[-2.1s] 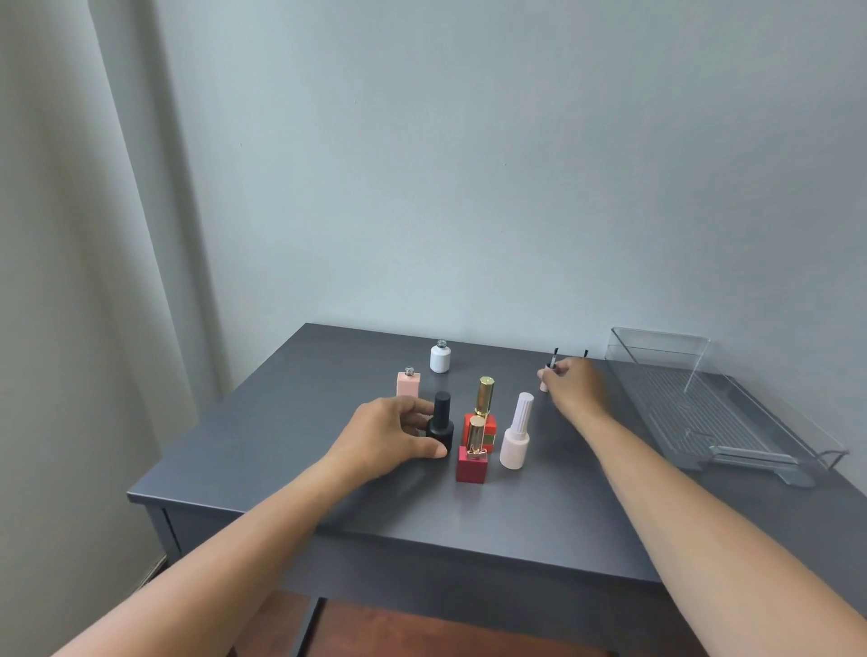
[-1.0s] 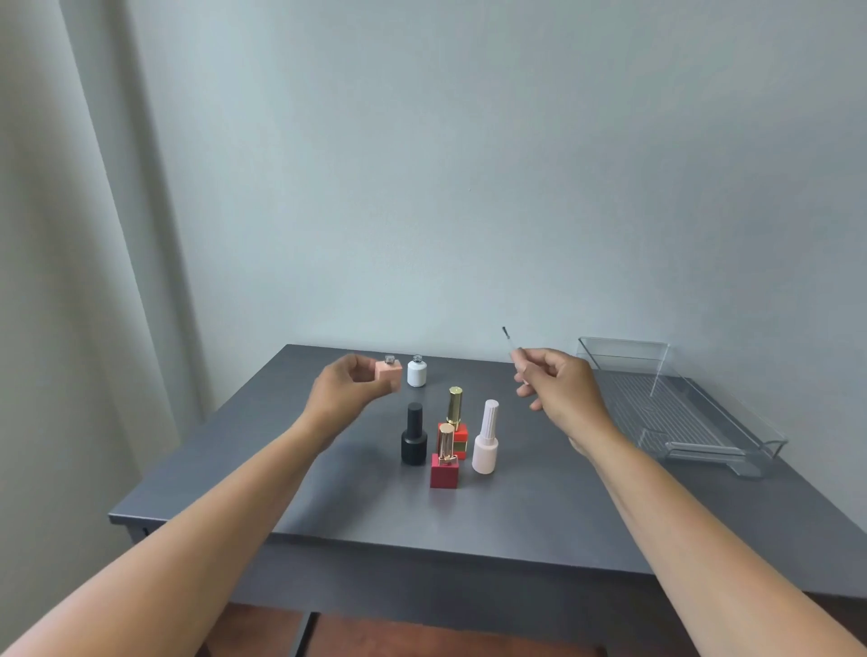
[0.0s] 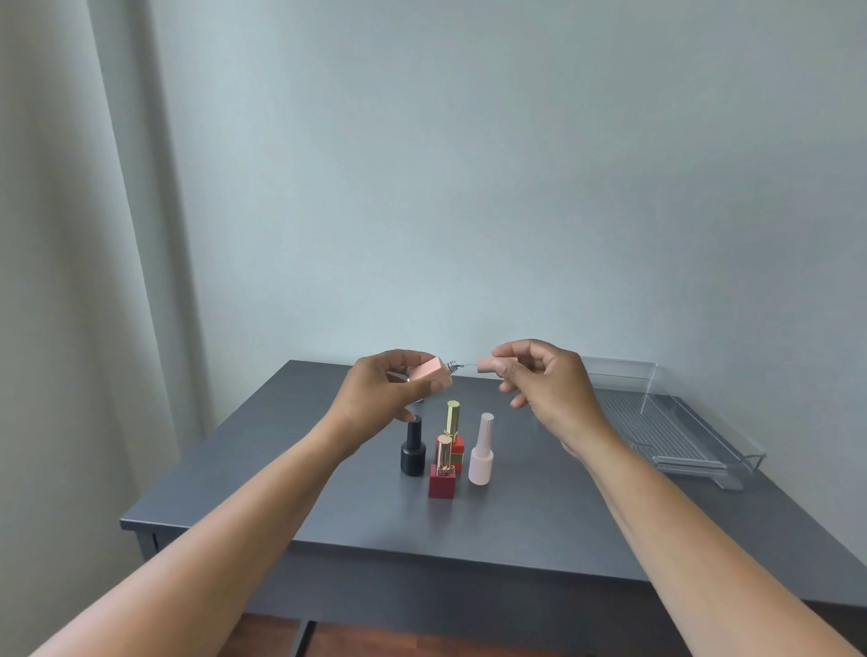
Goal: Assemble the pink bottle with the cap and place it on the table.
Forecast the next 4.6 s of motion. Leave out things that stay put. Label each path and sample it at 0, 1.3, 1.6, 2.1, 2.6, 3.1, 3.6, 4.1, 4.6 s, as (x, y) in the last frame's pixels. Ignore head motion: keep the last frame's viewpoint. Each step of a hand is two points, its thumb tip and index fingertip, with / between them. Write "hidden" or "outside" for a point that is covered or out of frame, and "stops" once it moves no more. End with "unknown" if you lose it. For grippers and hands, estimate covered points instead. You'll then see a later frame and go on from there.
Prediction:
square peach-pink nail polish bottle: (431, 374) (450, 385) (445, 383) (442, 381) (447, 381) (447, 384) (448, 388) (446, 382) (418, 370)
peach-pink brush cap: (493, 364) (488, 378) (483, 374) (479, 374) (481, 373) (486, 379) (485, 383) (482, 383) (439, 348)
left hand: (438, 383)/(435, 363) (459, 394)/(449, 378) (453, 391)/(443, 376) (449, 389)/(439, 374) (457, 389)/(446, 372) (456, 394)/(450, 373) (454, 391)/(452, 374) (449, 390)/(449, 371) (430, 370)/(427, 361)
right hand: (499, 360)/(496, 356) (497, 339)/(500, 386) (490, 369)/(490, 366) (487, 336)/(485, 375) (491, 343)/(496, 382) (485, 384)/(479, 369) (484, 391)/(478, 374) (483, 380)/(487, 397) (493, 348)/(491, 336)

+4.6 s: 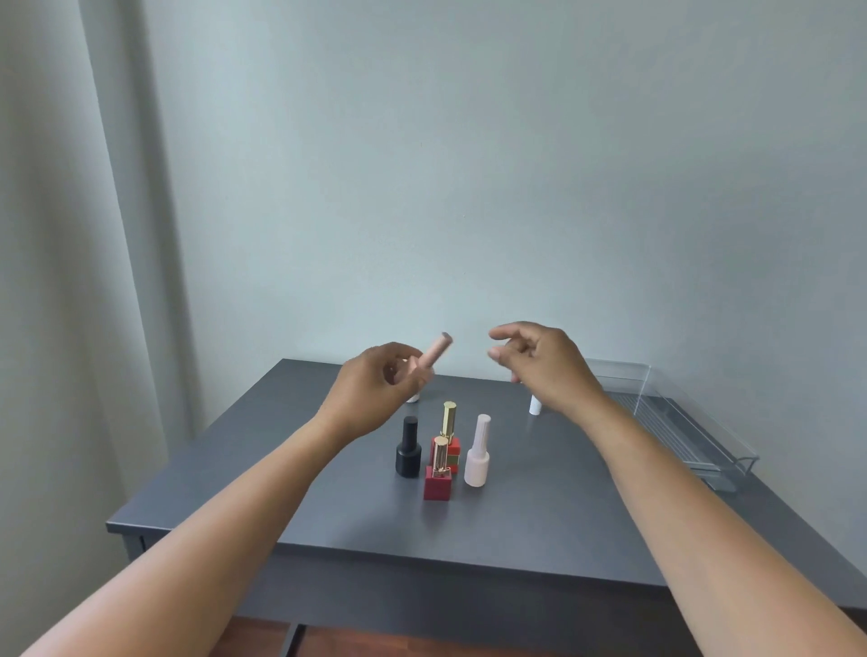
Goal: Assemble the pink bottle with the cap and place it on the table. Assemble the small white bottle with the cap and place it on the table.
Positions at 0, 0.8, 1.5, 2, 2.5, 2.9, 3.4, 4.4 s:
square peach-pink nail polish bottle: (415, 371) (422, 430) stops
peach-pink brush cap: (436, 350) (422, 403) (422, 404) (422, 404) (422, 404) (422, 404) (422, 404) hidden
small white nail polish bottle: (413, 397) (413, 397) (413, 397) (411, 384) (393, 351) (410, 355) (423, 359) (446, 373)
white brush cap: (535, 405) (535, 398) (522, 388) (509, 378) (502, 358) (478, 347) (486, 353) (484, 369)
left hand: (426, 371)/(423, 362) (418, 440)/(422, 426) (391, 408)/(392, 393) (418, 392)/(407, 381) (404, 357)/(397, 345) (421, 373)/(419, 345) (434, 380)/(434, 345) (455, 396)/(447, 365)
right hand: (490, 349)/(488, 338) (526, 401)/(539, 403) (514, 387)/(519, 392) (502, 380)/(511, 370) (509, 361)/(496, 349) (483, 349)/(483, 342) (488, 353)/(487, 337) (496, 341)/(499, 384)

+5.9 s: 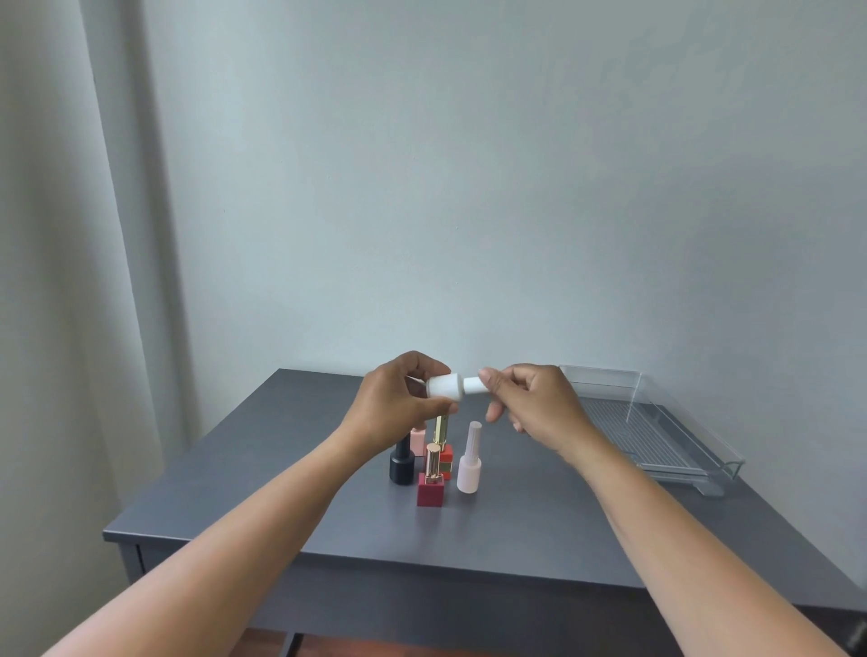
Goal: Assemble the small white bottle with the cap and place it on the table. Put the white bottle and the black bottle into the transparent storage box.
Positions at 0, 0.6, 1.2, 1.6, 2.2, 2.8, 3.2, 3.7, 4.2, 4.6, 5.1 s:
small white nail polish bottle: (444, 387) (438, 388) (438, 390) (442, 391) (442, 394) (433, 399) (420, 399) (361, 439) (356, 466) (355, 467) (424, 386)
white brush cap: (475, 385) (475, 384) (473, 388) (474, 389) (479, 396) (469, 398) (457, 394) (365, 414) (358, 439) (357, 437) (425, 353)
black nail polish bottle: (401, 463) (401, 463) (401, 463) (401, 463) (401, 463) (401, 463) (401, 463) (401, 463) (400, 462) (398, 446) (491, 369)
left hand: (454, 408)/(446, 377) (449, 408)/(441, 379) (449, 410)/(441, 380) (453, 413)/(445, 381) (452, 414)/(454, 381) (438, 414)/(436, 382) (433, 416)/(424, 390) (373, 448)/(360, 438) (365, 479)/(356, 466) (365, 438)/(358, 431) (429, 352)/(427, 348)
right hand: (482, 367)/(486, 394) (478, 391)/(480, 378) (466, 381)/(478, 365) (480, 372)/(483, 398) (472, 401)/(469, 397) (459, 399)/(451, 401) (445, 396)/(444, 393) (407, 416)/(407, 410) (395, 439)/(405, 437) (396, 428)/(405, 433) (507, 347)/(507, 340)

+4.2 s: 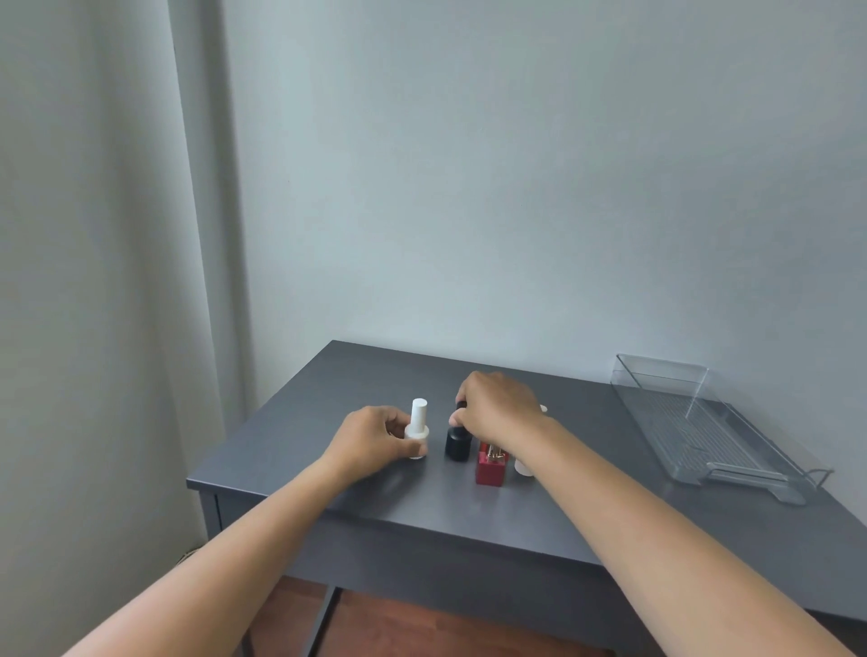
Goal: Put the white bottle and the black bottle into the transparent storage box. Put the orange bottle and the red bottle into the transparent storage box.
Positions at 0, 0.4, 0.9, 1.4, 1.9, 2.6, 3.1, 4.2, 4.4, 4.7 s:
small white nail polish bottle: (416, 439) (417, 440) (492, 364) (661, 361) (673, 372) (669, 381) stops
white brush cap: (419, 413) (419, 411) (496, 331) (667, 331) (679, 352) (676, 361) stops
black nail polish bottle: (458, 439) (458, 423) (563, 352) (732, 374) (710, 378) (693, 381) stops
left hand: (424, 453)/(415, 440) (426, 413)/(420, 406) (499, 331)/(497, 326) (667, 332)/(658, 329) (676, 355)/(674, 350) (675, 367)/(671, 361) (656, 328)/(659, 327) (496, 445)/(490, 424) (505, 450)/(497, 434) (496, 433)/(489, 426)
right hand: (456, 416)/(465, 415) (458, 405)/(467, 411) (581, 330)/(580, 323) (736, 356)/(740, 344) (716, 366)/(714, 357) (697, 370)/(696, 359) (721, 339)/(710, 339) (498, 405)/(498, 398) (493, 408)/(497, 405) (493, 400)/(497, 400)

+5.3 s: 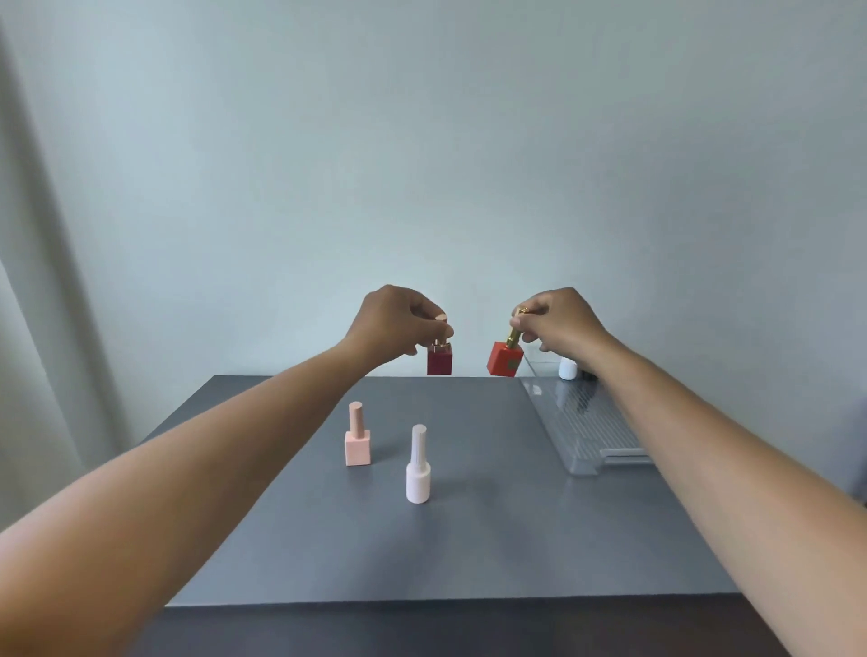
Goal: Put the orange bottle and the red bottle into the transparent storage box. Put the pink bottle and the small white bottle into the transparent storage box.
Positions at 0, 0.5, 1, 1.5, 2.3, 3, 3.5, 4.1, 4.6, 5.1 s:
square peach-pink nail polish bottle: (358, 448) (358, 448) (358, 448) (358, 448) (358, 448) (352, 452) (360, 451) (531, 386) (585, 366) (580, 373)
peach-pink brush cap: (356, 417) (356, 417) (356, 417) (356, 417) (356, 417) (356, 416) (363, 416) (528, 345) (586, 343) (581, 353)
dark red square bottle with gold cap: (439, 354) (534, 334) (533, 358) (532, 362) (533, 362) (534, 363) (534, 363) (534, 363) (534, 363) hidden
orange square bottle with gold cap: (507, 354) (567, 340) (553, 358) (552, 359) (552, 363) stops
pale pink round bottle with tall ribbed cap: (419, 471) (419, 471) (419, 471) (419, 471) (419, 471) (418, 472) (427, 469) (574, 368) (614, 364) (600, 372)
left hand: (443, 331)/(441, 327) (538, 321)/(534, 316) (541, 349)/(534, 340) (538, 350)/(529, 342) (463, 329)/(465, 330) (357, 429)/(350, 410) (365, 419)/(359, 425) (530, 344)/(521, 351) (582, 346)/(583, 345) (577, 357)/(576, 359)
right hand: (516, 321)/(516, 326) (571, 314)/(571, 312) (557, 338)/(552, 336) (550, 339)/(552, 331) (525, 343)/(520, 349) (397, 453)/(408, 438) (419, 447)/(423, 443) (583, 342)/(585, 336) (618, 342)/(619, 333) (605, 352)/(603, 350)

